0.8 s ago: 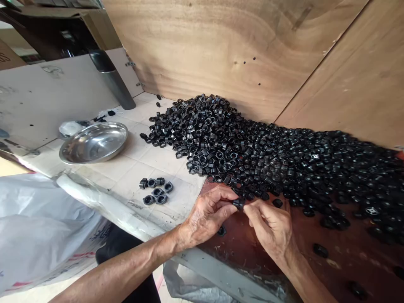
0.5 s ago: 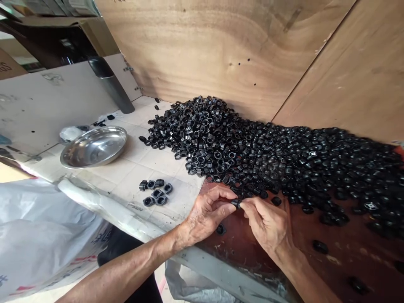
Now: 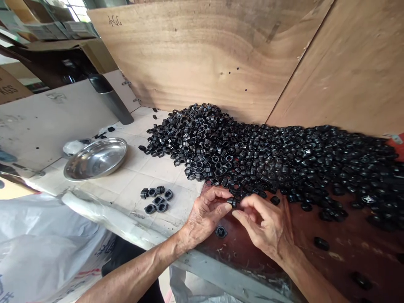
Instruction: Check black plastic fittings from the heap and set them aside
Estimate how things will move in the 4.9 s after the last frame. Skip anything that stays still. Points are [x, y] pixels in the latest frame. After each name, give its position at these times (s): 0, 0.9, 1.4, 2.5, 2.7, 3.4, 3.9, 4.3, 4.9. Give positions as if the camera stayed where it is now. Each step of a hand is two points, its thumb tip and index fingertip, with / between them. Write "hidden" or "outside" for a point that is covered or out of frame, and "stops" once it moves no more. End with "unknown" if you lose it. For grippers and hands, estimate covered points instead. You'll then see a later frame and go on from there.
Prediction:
black plastic fitting: [232, 203] [231, 204] hidden [171, 211] stops
black plastic fitting: hidden hidden hidden [219, 203] [219, 206] [232, 209] stops
left hand: [233, 204]/[232, 199] [233, 212]/[236, 205] [212, 227]/[214, 235] [222, 211]/[225, 196] [223, 210]/[225, 201] [236, 219]/[233, 205] stops
right hand: [238, 210]/[243, 215] [235, 207]/[241, 217] [276, 200]/[277, 199] [253, 215]/[248, 212] [250, 213]/[244, 209] [238, 211]/[236, 207] [235, 211]/[234, 209] [238, 211]/[233, 211] [237, 210]/[235, 206]

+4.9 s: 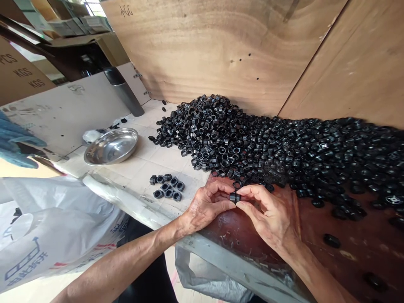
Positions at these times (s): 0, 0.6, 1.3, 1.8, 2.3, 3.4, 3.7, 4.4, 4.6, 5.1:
left hand: [240, 205]/[236, 193] [238, 205]/[234, 193] [238, 205]/[234, 193] [238, 206]/[236, 196] [237, 204]/[235, 194] [236, 203]/[236, 196] [237, 201]/[236, 192] [232, 202]/[238, 193] [235, 203]/[239, 196] [237, 198]/[234, 194]
right hand: [242, 199]/[240, 194] [242, 200]/[236, 199] [243, 199]/[235, 196] [238, 197]/[240, 206] [241, 201]/[237, 199] [238, 196]/[239, 201] [240, 195]/[238, 195] [238, 196]/[239, 201] [239, 195]/[241, 202] [240, 200]/[231, 195]

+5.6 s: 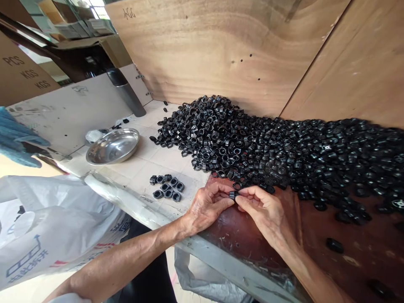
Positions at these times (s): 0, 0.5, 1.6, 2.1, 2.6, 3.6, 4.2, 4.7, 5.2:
black plastic fitting: [233, 195] [233, 198] [234, 196] [233, 197] [232, 196] [232, 201] [216, 208] [193, 189] [193, 189]
left hand: [238, 201]/[235, 195] [238, 202]/[234, 195] [234, 200]/[233, 194] [235, 201]/[234, 195] [236, 199]/[235, 195] [232, 206]/[236, 199] [211, 210]/[220, 205] [239, 201]/[239, 191] [236, 202]/[242, 191]
right hand: [236, 196]/[238, 196] [239, 201]/[236, 200] [241, 196]/[246, 216] [238, 197]/[239, 208] [237, 200]/[235, 198] [239, 202]/[238, 208] [240, 202]/[249, 213] [270, 194]/[267, 187] [251, 196]/[248, 188]

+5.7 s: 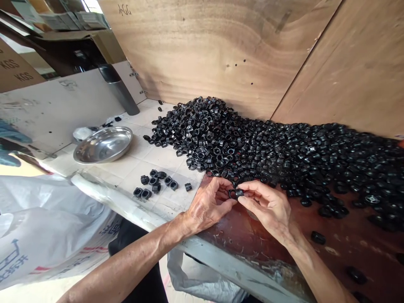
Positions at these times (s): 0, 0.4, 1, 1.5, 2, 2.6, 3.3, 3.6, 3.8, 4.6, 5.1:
black plastic fitting: [233, 194] [236, 193] [234, 193] [234, 191] [232, 193] [191, 205] stops
black plastic fitting: hidden hidden hidden hidden hidden [245, 196] [240, 193] [232, 186] [219, 182] [243, 188] [240, 189]
left hand: [235, 202]/[232, 186] [235, 201]/[234, 190] [235, 200]/[234, 189] [234, 196]/[231, 187] [233, 199]/[233, 190] [239, 200]/[242, 195] [243, 198]/[247, 189] [237, 190]/[233, 186] [226, 186]/[221, 182] [241, 190]/[238, 183] [243, 194]/[240, 187]
right hand: [240, 196]/[239, 189] [238, 197]/[238, 191] [240, 195]/[240, 205] [239, 196]/[244, 211] [237, 195]/[235, 197] [260, 199]/[255, 194] [253, 188]/[250, 190] [254, 181]/[249, 186] [248, 191]/[245, 187] [246, 191]/[243, 183] [244, 191]/[241, 191]

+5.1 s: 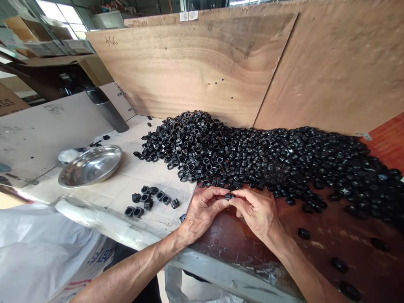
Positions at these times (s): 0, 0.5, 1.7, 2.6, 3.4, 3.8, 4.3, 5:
right hand: [232, 198]/[230, 198] [235, 199]/[232, 204] [231, 200]/[233, 199] [232, 200]/[230, 198] [231, 197]/[230, 197] [231, 199]/[229, 196] [232, 198]/[240, 214] [230, 201]/[232, 207]

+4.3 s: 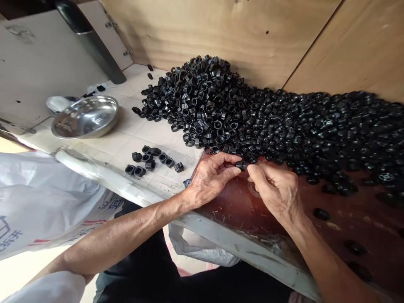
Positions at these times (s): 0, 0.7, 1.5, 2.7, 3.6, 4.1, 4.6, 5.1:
black plastic fitting: [241, 165] [241, 167] [224, 188] [189, 170] stops
black plastic fitting: hidden hidden hidden [235, 169] [245, 169] [243, 170] [244, 170] [242, 166]
left hand: [242, 169]/[242, 161] [243, 171]/[244, 165] [221, 189]/[230, 186] [233, 176]/[237, 162] [249, 179]/[244, 166] [249, 180]/[248, 170] [250, 179]/[248, 169] [250, 171]/[243, 165]
right hand: [248, 168]/[254, 187] [244, 171]/[245, 179] [230, 179]/[233, 198] [247, 171]/[240, 166] [250, 173]/[246, 167] [250, 167]/[251, 183] [250, 169]/[248, 178] [250, 171]/[254, 185]

